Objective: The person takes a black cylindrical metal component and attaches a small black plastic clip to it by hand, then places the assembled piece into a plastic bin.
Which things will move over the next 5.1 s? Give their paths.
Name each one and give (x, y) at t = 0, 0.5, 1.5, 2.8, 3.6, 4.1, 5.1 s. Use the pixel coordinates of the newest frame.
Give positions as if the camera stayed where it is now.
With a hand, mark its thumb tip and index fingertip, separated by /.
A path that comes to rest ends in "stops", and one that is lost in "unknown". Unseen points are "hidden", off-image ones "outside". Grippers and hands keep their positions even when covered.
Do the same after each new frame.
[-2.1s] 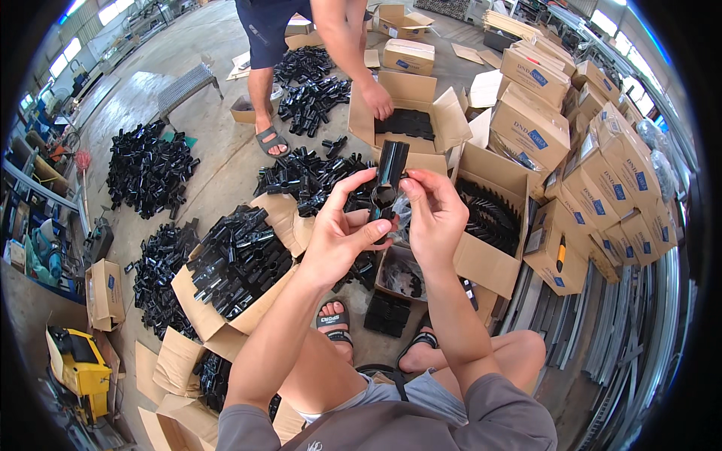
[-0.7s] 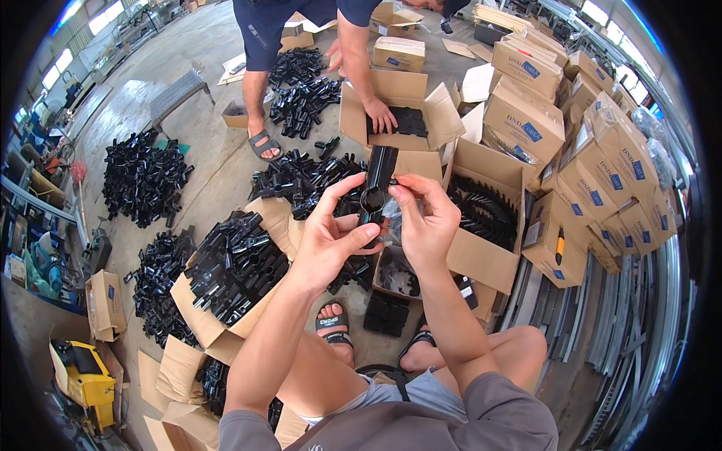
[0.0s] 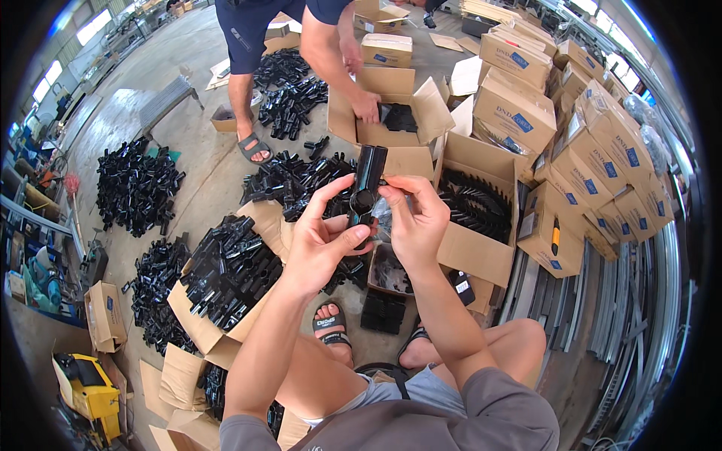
black metal pipe joint: (365, 188) (367, 189) (374, 195) (379, 201) (220, 408) (247, 431) hidden
left hand: (368, 229)/(351, 180) (369, 228)/(353, 179) (374, 233)/(359, 183) (377, 237)/(366, 188) (224, 394)/(202, 387) (253, 444)/(241, 437) (225, 431)/(218, 419)
right hand: (386, 186)/(388, 178) (383, 183)/(389, 179) (393, 175)/(393, 197) (404, 178)/(392, 206) (430, 251)/(424, 261) (412, 260)/(408, 269) (388, 309)/(390, 307)

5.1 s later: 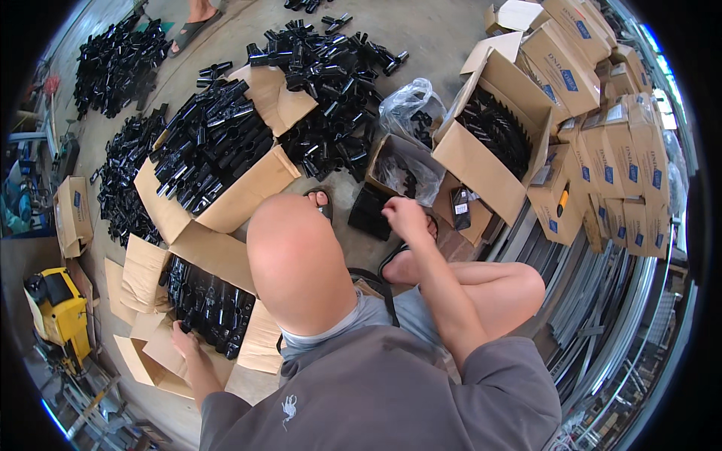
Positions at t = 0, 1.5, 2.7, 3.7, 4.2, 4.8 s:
black metal pipe joint: hidden hidden (465, 139) (463, 143) (464, 147) (394, 77)
left hand: (187, 335)/(180, 321) (180, 246)/(150, 225) (454, 163)/(446, 145) (457, 186)/(451, 162) (461, 197)/(452, 172) (380, 112)/(369, 83)
right hand: (385, 211)/(387, 209) (371, 228)/(373, 226) (478, 140)/(471, 127) (483, 145)/(470, 122) (481, 147)/(471, 128) (448, 109)/(445, 111)

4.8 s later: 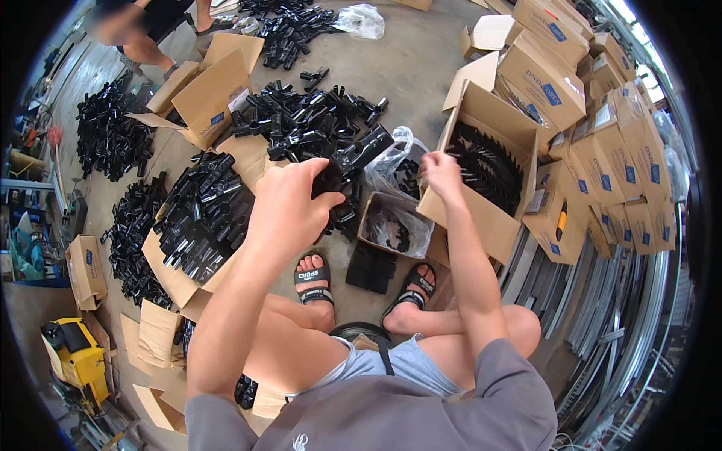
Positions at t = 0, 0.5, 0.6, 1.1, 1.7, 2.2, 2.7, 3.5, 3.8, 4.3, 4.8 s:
black metal pipe joint: (350, 160) (335, 159) (335, 159) (341, 156) (366, 181) (363, 181) (365, 179) (371, 166) (383, 165) (398, 182) (397, 187)
left hand: (340, 200)/(328, 170) (320, 189)/(313, 166) (321, 188)/(316, 166) (321, 185)/(316, 163) (339, 196)/(342, 193) (338, 202)/(337, 195) (338, 198)/(339, 193) (350, 201)/(343, 167) (364, 216)/(364, 152) (365, 231)/(387, 171) (371, 230)/(391, 169)
right hand: (427, 158)/(425, 159) (407, 174)/(407, 177) (405, 176)/(405, 178) (411, 146)/(412, 141) (378, 175)/(384, 169) (377, 183)/(382, 175) (382, 189)/(383, 177) (410, 152)/(405, 134) (422, 146)/(411, 130) (439, 166)/(429, 143) (445, 167)/(433, 145)

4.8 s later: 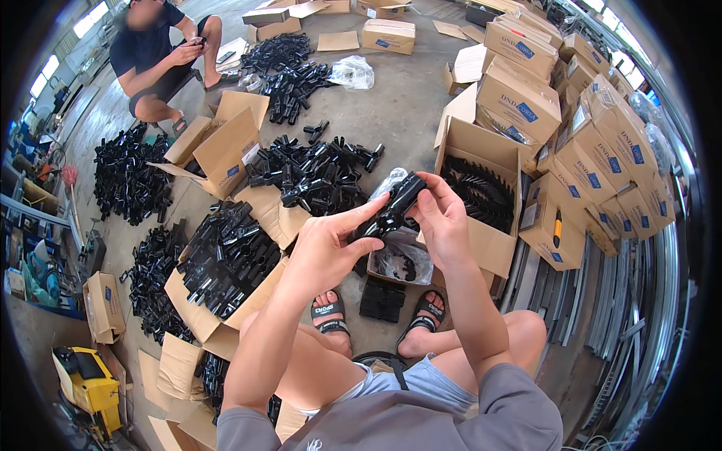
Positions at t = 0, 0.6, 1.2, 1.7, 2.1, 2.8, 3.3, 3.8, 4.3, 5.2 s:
black metal pipe joint: (388, 211) (399, 217) (386, 195) (333, 166) (342, 165) (363, 172) (350, 170) (361, 179) (357, 177) (366, 179)
small black bolt: hidden hidden hidden hidden hidden hidden (403, 173) (376, 156) (373, 153) (384, 156)
left hand: (371, 248)/(381, 198) (399, 261)/(394, 191) (387, 231)/(368, 179) (330, 201)/(310, 158) (346, 203)/(322, 156) (367, 210)/(342, 161) (364, 216)/(330, 158) (375, 230)/(336, 163) (374, 226)/(337, 162) (382, 229)/(347, 163)
right hand: (422, 189)/(413, 175) (423, 187)/(415, 176) (435, 165)/(421, 172) (403, 266)/(403, 264) (403, 270)/(401, 268) (403, 272)/(402, 268) (410, 179)/(410, 166) (383, 163)/(381, 148) (379, 161)/(378, 148) (386, 162)/(392, 149)

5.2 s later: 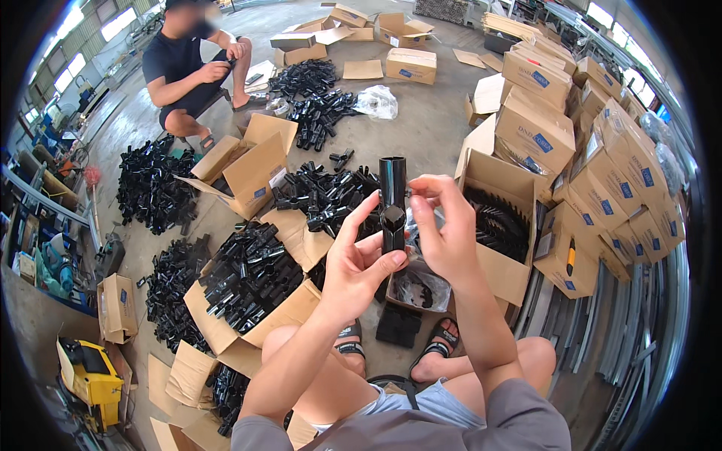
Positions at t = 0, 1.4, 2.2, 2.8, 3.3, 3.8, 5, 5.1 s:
black metal pipe joint: (393, 212) (405, 218) (377, 227) (402, 247) (397, 252) (374, 239) (379, 255) (381, 257)
left hand: (405, 257)/(375, 196) (400, 263)/(388, 204) (383, 244)/(391, 226) (392, 281)/(393, 254) (389, 287)/(389, 268) (368, 264)/(357, 250) (367, 277)/(363, 262) (368, 278)/(363, 263)
right hand: (411, 198)/(417, 186) (416, 195)/(414, 185) (414, 269)/(407, 238) (419, 240)/(420, 214) (411, 239)/(411, 216) (422, 237)/(424, 234) (393, 247)/(392, 240) (392, 249)/(393, 243)

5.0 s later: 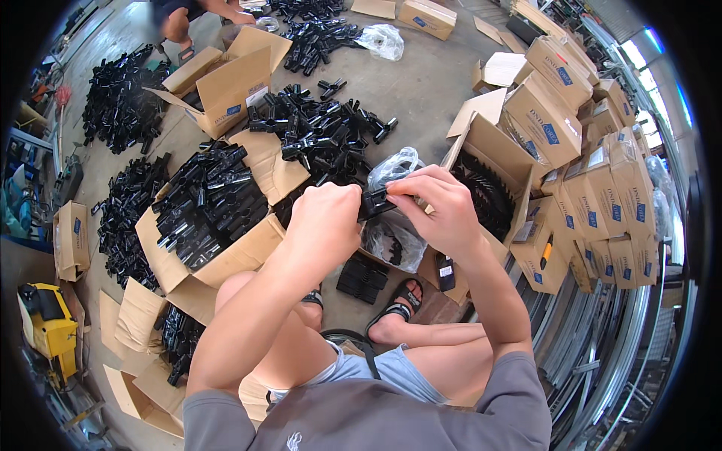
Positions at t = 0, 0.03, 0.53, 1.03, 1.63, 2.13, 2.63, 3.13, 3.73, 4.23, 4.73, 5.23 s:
black metal pipe joint: (373, 203) (375, 206) (374, 216) (376, 213) (383, 218) (384, 226) (383, 210) (407, 198) (419, 203) (419, 211) (416, 176) (392, 139)
left hand: (352, 227)/(350, 207) (352, 228)/(350, 209) (352, 237)/(349, 221) (353, 236)/(349, 219) (359, 237)/(357, 222) (360, 242)/(359, 226) (363, 230)/(371, 192) (389, 230)/(407, 183) (410, 235)/(428, 188) (399, 245)/(422, 191) (413, 222)/(399, 147) (392, 190)/(362, 111)
right hand: (395, 197)/(397, 190) (394, 200)/(396, 193) (395, 219)/(394, 214) (394, 219)/(394, 212) (399, 222)/(399, 215) (400, 230)/(400, 222) (403, 218)/(401, 209) (441, 189)/(437, 160) (458, 195)/(456, 169) (454, 197)/(451, 174) (453, 174)/(441, 163) (395, 247)/(393, 247)

